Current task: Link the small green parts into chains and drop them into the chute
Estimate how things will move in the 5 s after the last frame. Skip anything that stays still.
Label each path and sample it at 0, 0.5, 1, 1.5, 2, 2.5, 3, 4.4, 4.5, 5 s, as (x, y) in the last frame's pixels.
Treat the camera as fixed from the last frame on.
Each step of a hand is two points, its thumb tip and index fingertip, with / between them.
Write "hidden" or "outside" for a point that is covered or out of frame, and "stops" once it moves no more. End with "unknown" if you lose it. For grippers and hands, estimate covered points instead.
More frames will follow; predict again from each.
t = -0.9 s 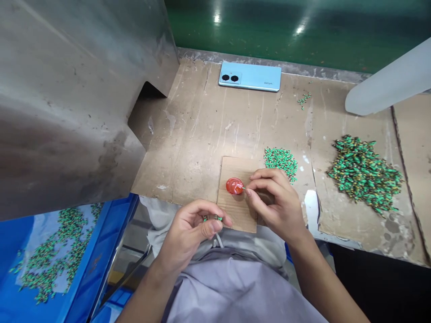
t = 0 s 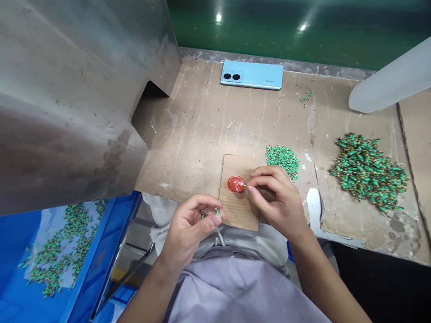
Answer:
green and gold oval part: (218, 212) (230, 215) (235, 211) (238, 219) (242, 230) (241, 232) (245, 244) (241, 242) (243, 244) (241, 250)
tiny green pin part: (245, 186) (265, 189) (264, 183) (262, 211) (245, 228) hidden hidden (247, 244) (248, 246) hidden
green and gold oval part: (203, 215) (206, 216) (209, 217) (212, 217) (212, 228) hidden hidden (221, 233) hidden hidden
left hand: (223, 217)/(220, 208) (230, 219)/(232, 214) (235, 213)/(240, 211) (243, 220)/(237, 219) (253, 239)/(245, 229) (251, 237)/(248, 231) (256, 256)/(248, 244) (260, 272)/(238, 237) (263, 273)/(239, 245) (254, 256)/(237, 250)
right hand: (249, 185)/(248, 189) (269, 190)/(267, 192) (265, 183)/(263, 185) (266, 208)/(265, 211) (249, 227)/(247, 234) (245, 227)/(244, 234) (249, 240)/(247, 249) (242, 250)/(246, 249) (243, 252)/(247, 252) (246, 256)/(246, 263)

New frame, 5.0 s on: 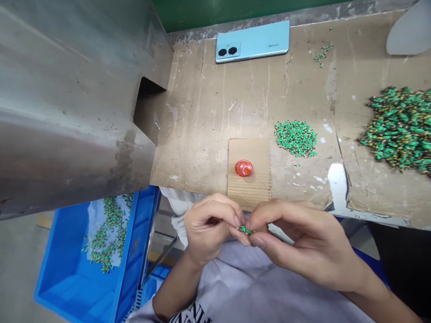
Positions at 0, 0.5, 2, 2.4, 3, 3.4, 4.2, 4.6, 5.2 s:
green and gold oval part: (244, 231) (258, 232) (248, 228) (251, 223) (260, 224) (258, 233) (262, 231) (259, 235) hidden
tiny green pin part: hidden hidden hidden hidden (266, 226) (265, 234) hidden hidden hidden
green and gold oval part: hidden hidden (225, 227) (224, 226) (224, 224) (224, 223) hidden hidden (216, 188)
left hand: (257, 236)/(241, 232) (270, 242)/(260, 227) (248, 230)/(244, 234) (254, 227)/(251, 221) (263, 232)/(256, 223) (265, 240)/(256, 234) (258, 227)/(266, 239) unknown
right hand: (250, 237)/(249, 242) (267, 237)/(262, 249) (259, 235)/(247, 245) (257, 228)/(254, 238) (261, 231)/(264, 227) (257, 238)/(260, 238) (264, 242)/(265, 240) (267, 250)/(268, 244) outside

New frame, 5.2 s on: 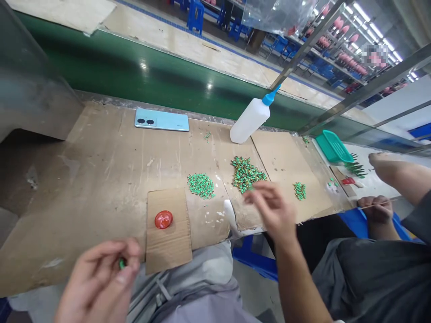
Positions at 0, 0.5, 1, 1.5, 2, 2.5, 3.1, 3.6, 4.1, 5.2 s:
green and gold oval part: (122, 263) (87, 279) (125, 266) (155, 264) (141, 277) (138, 279) hidden hidden hidden (127, 269)
tiny green pin part: hidden hidden (215, 197) (171, 254) (161, 264) (151, 274) hidden hidden (165, 260) (168, 224)
left hand: (127, 260)/(112, 249) (109, 269)/(102, 269) (135, 266)/(138, 257) (164, 263)/(171, 260) (157, 267)/(157, 275) (152, 273)/(157, 278) (164, 265)/(162, 271) unknown
right hand: (249, 195)/(249, 192) (221, 191)/(222, 191) (216, 198)/(216, 202) (176, 254)/(174, 260) (166, 272)/(153, 274) (154, 276)/(153, 285) (166, 271)/(164, 275) (163, 263)/(172, 256) (170, 261)/(169, 267) (171, 224)/(170, 231)

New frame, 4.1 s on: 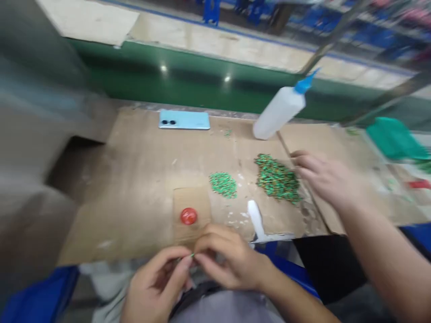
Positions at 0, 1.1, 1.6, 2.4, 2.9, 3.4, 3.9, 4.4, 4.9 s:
green and gold oval part: hidden (160, 259) (170, 263) (186, 271) (186, 277) (188, 279) (187, 282) (191, 288) (186, 290)
tiny green pin part: (193, 256) (193, 221) (205, 218) (197, 258) (190, 273) hidden hidden hidden hidden
left hand: (193, 256)/(191, 260) (164, 262)/(164, 254) (171, 264)/(171, 260) (193, 273)/(187, 270) (197, 282)/(190, 273) (196, 279)/(192, 276) (196, 284)/(186, 279) (200, 294)/(190, 289) (200, 302)/(185, 293)
right hand: (198, 258)/(197, 264) (196, 221)/(196, 228) (208, 220)/(207, 225) (202, 254)/(201, 264) (193, 270)/(192, 281) (192, 273)/(192, 282) (195, 277)/(189, 290) (192, 294)/(191, 296) (186, 297)/(188, 298)

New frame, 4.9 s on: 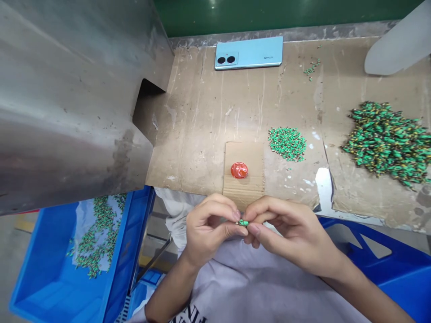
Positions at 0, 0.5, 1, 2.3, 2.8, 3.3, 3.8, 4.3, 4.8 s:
green and gold oval part: (242, 223) (241, 224) (241, 224) (240, 230) (241, 231) (240, 234) (251, 228) (246, 228) (243, 219)
left hand: (257, 236)/(241, 225) (252, 234)/(239, 227) (251, 232)/(239, 226) (249, 237)/(238, 235) (253, 243)/(238, 232) (242, 230)/(239, 234) (256, 236)/(249, 225) (242, 231)/(248, 227) (245, 220)/(247, 222)
right hand: (243, 227)/(245, 229) (247, 227)/(240, 231) (246, 227)/(240, 228) (245, 233)/(240, 238) (245, 233)/(240, 236) (243, 232)/(239, 243) (261, 237)/(251, 241) (257, 237)/(245, 244) (251, 227)/(243, 232)

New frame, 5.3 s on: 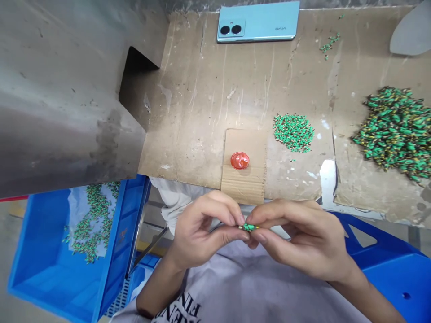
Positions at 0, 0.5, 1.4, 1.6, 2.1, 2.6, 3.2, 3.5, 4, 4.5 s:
green and gold oval part: (249, 228) (251, 231) (247, 234) (247, 237) (246, 237) (250, 246) (252, 248) (251, 248) (249, 243) (246, 240)
left hand: (254, 241)/(235, 230) (256, 236)/(234, 234) (260, 245)/(216, 234) (267, 264)/(218, 234) (267, 257)/(214, 224) (276, 269)/(214, 234) (261, 253)/(208, 238) (274, 270)/(213, 237) (259, 248)/(212, 238) (262, 245)/(212, 235)
right hand: (249, 231)/(249, 231) (252, 235)/(249, 238) (249, 243)/(252, 237) (251, 244)/(253, 244) (258, 242)/(250, 245) (256, 246)/(252, 257) (259, 248)/(252, 257) (260, 249)/(254, 259) (257, 244)/(250, 254) (254, 243)/(247, 249)

